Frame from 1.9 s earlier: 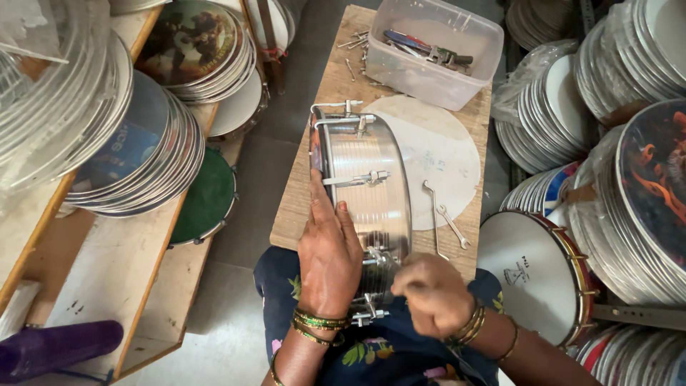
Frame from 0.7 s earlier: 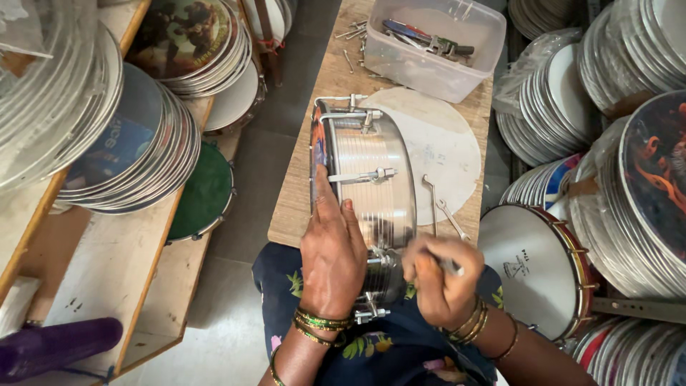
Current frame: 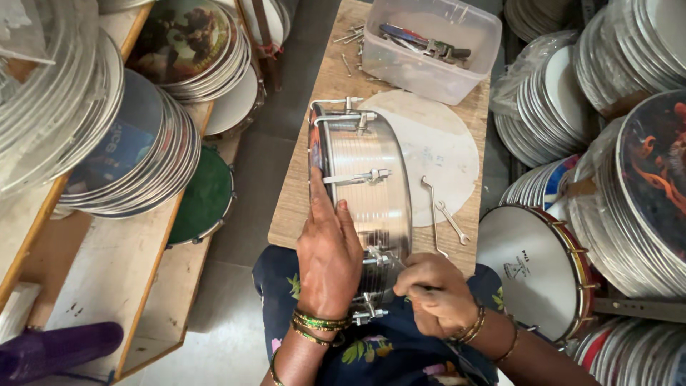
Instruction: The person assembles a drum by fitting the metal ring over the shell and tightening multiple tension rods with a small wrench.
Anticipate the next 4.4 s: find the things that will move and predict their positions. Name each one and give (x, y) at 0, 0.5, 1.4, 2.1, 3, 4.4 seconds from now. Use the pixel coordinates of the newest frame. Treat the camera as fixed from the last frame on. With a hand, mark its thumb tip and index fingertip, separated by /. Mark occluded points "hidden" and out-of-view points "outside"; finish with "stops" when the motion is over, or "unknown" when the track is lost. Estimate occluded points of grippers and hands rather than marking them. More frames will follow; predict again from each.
steel snare drum with tension rods: (362, 211) (365, 214) (366, 214) (365, 211) (363, 232) (360, 237)
small steel wrench: (412, 277) (409, 223) (432, 242) (410, 254) (462, 270) (405, 210)
left hand: (342, 206)/(308, 165) (350, 210)/(316, 170) (349, 209)/(317, 171) (342, 213)/(309, 176) (351, 278)/(330, 263) (342, 281)/(318, 259)
right hand: (411, 298)/(416, 300) (412, 212)/(404, 181) (432, 239)/(435, 211) (404, 259)/(404, 234) (467, 273)/(485, 261) (407, 187)/(399, 164)

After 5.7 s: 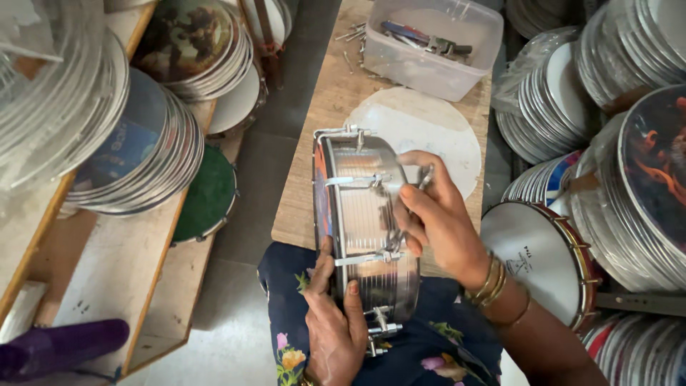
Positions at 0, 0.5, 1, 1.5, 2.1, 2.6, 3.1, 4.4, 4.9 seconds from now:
small steel wrench: (413, 208) (420, 257) (429, 267) (449, 252) (442, 250) (425, 209) (387, 208) (445, 263) (396, 214)
left hand: (349, 284)/(327, 260) (351, 283)/(329, 260) (346, 284)/(324, 261) (345, 282)/(323, 262) (345, 282)/(320, 260) (345, 282)/(321, 260) (343, 283)/(318, 257) (345, 286)/(315, 246) (346, 287)/(317, 247)
right hand: (410, 194)/(402, 170) (415, 252)/(414, 232) (450, 280)/(434, 261) (439, 241)/(460, 214) (428, 244)/(442, 209) (420, 212)/(421, 178) (372, 194)/(364, 161) (436, 258)/(458, 244) (394, 200)/(384, 163)

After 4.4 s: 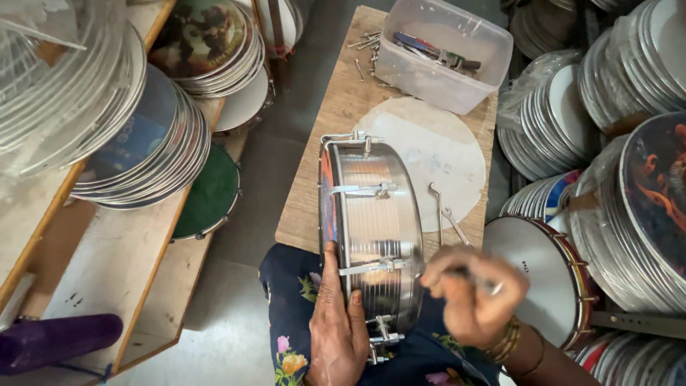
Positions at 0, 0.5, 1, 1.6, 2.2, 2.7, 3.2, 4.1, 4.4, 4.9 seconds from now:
small steel wrench: (461, 276) (409, 223) (424, 251) (431, 281) (446, 245) (416, 231) (430, 233) (435, 249) (430, 223) (424, 237)
left hand: (352, 293)/(324, 250) (353, 293)/(327, 252) (355, 294)/(327, 251) (353, 293)/(324, 250) (349, 294)/(322, 251) (355, 297)/(328, 253) (357, 298)/(330, 255) stops
right hand: (450, 270)/(478, 257) (408, 209)/(398, 171) (415, 249)/(421, 210) (426, 273)/(448, 260) (441, 242)/(456, 200) (407, 229)/(407, 188) (426, 227)/(431, 184) (435, 250)/(439, 219) (431, 215)/(427, 182) (421, 235)/(419, 203)

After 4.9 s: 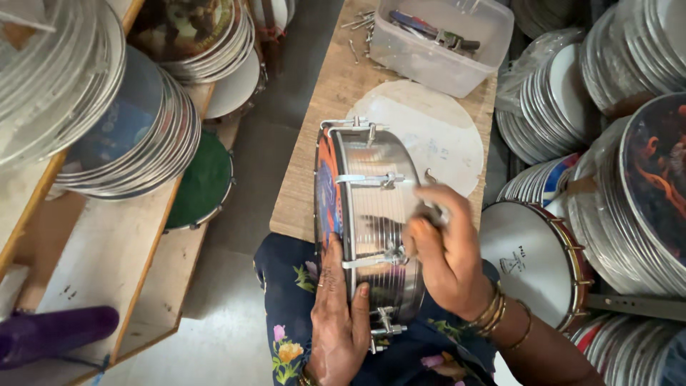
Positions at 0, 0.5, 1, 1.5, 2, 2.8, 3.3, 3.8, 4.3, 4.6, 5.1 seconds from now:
small steel wrench: (422, 225) (441, 272) (408, 216) (437, 265) (451, 229) (456, 235) (435, 225) (464, 212) (461, 221) (462, 222) (480, 255)
left hand: (359, 285)/(333, 244) (358, 287)/(332, 245) (359, 286)/(330, 244) (360, 285)/(335, 242) (356, 287)/(329, 244) (355, 286)/(326, 242) (361, 291)/(336, 246) (352, 282)/(328, 238) (382, 281)/(338, 234) (368, 281)/(334, 234) (372, 284)/(335, 239)
right hand: (419, 223)/(417, 190) (443, 272)/(461, 257) (402, 201)/(390, 170) (431, 263)/(440, 240) (448, 218)/(454, 185) (453, 224)/(463, 195) (432, 215)/(432, 185) (482, 190)/(471, 164) (478, 199)/(467, 176) (480, 200)/(470, 176) (486, 255)/(505, 232)

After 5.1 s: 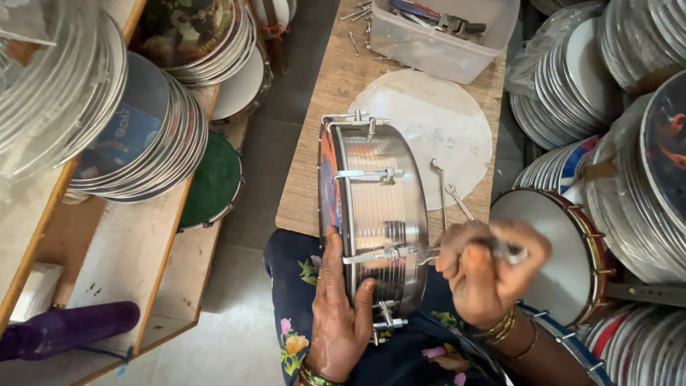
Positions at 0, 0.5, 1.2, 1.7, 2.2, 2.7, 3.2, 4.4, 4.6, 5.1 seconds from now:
steel snare drum with tension rods: (374, 225) (371, 225) (372, 220) (374, 230) (375, 240) (331, 246) (346, 237) (416, 229) (412, 221) (412, 225)
small steel wrench: (472, 250) (420, 228) (434, 259) (414, 215) (512, 216) hidden hidden (517, 253) (494, 264) (485, 267)
left hand: (368, 280)/(329, 236) (366, 280)/(332, 238) (365, 278)/(334, 236) (355, 267)/(308, 216) (356, 215)/(319, 183) (295, 234)/(268, 202) (309, 260)/(284, 217) (390, 254)/(365, 211) (387, 258)/(358, 213) (389, 261)/(362, 217)
right hand: (478, 249)/(496, 225) (416, 224)/(414, 194) (425, 249)/(441, 237) (407, 208)/(406, 178) (521, 202)/(548, 163) (384, 227)/(377, 237) (393, 220)/(378, 224) (523, 256)/(549, 238) (492, 267)/(518, 260) (477, 261)/(493, 253)

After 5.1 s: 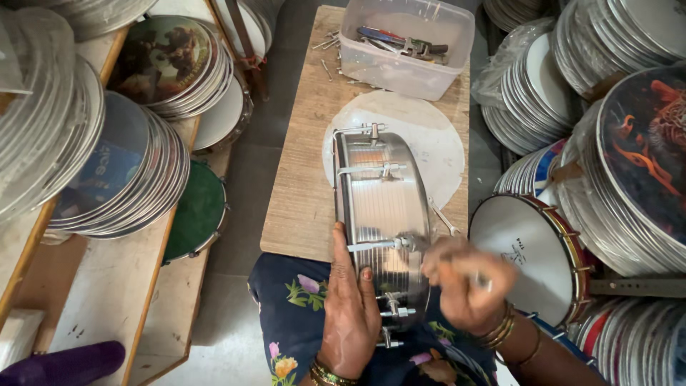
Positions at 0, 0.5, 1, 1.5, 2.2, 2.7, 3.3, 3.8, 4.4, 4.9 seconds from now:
small steel wrench: (450, 266) (464, 249) (429, 201) (410, 207) (415, 208) (422, 249) (425, 268) (448, 245) (444, 233) (411, 206)
right hand: (443, 262)/(455, 252) (456, 252)/(478, 226) (436, 181)/(434, 148) (412, 197)/(408, 168) (417, 194)/(415, 164) (423, 242)/(424, 224) (424, 267)/(421, 269) (446, 238)/(460, 211) (440, 229)/(446, 193) (403, 194)/(389, 167)

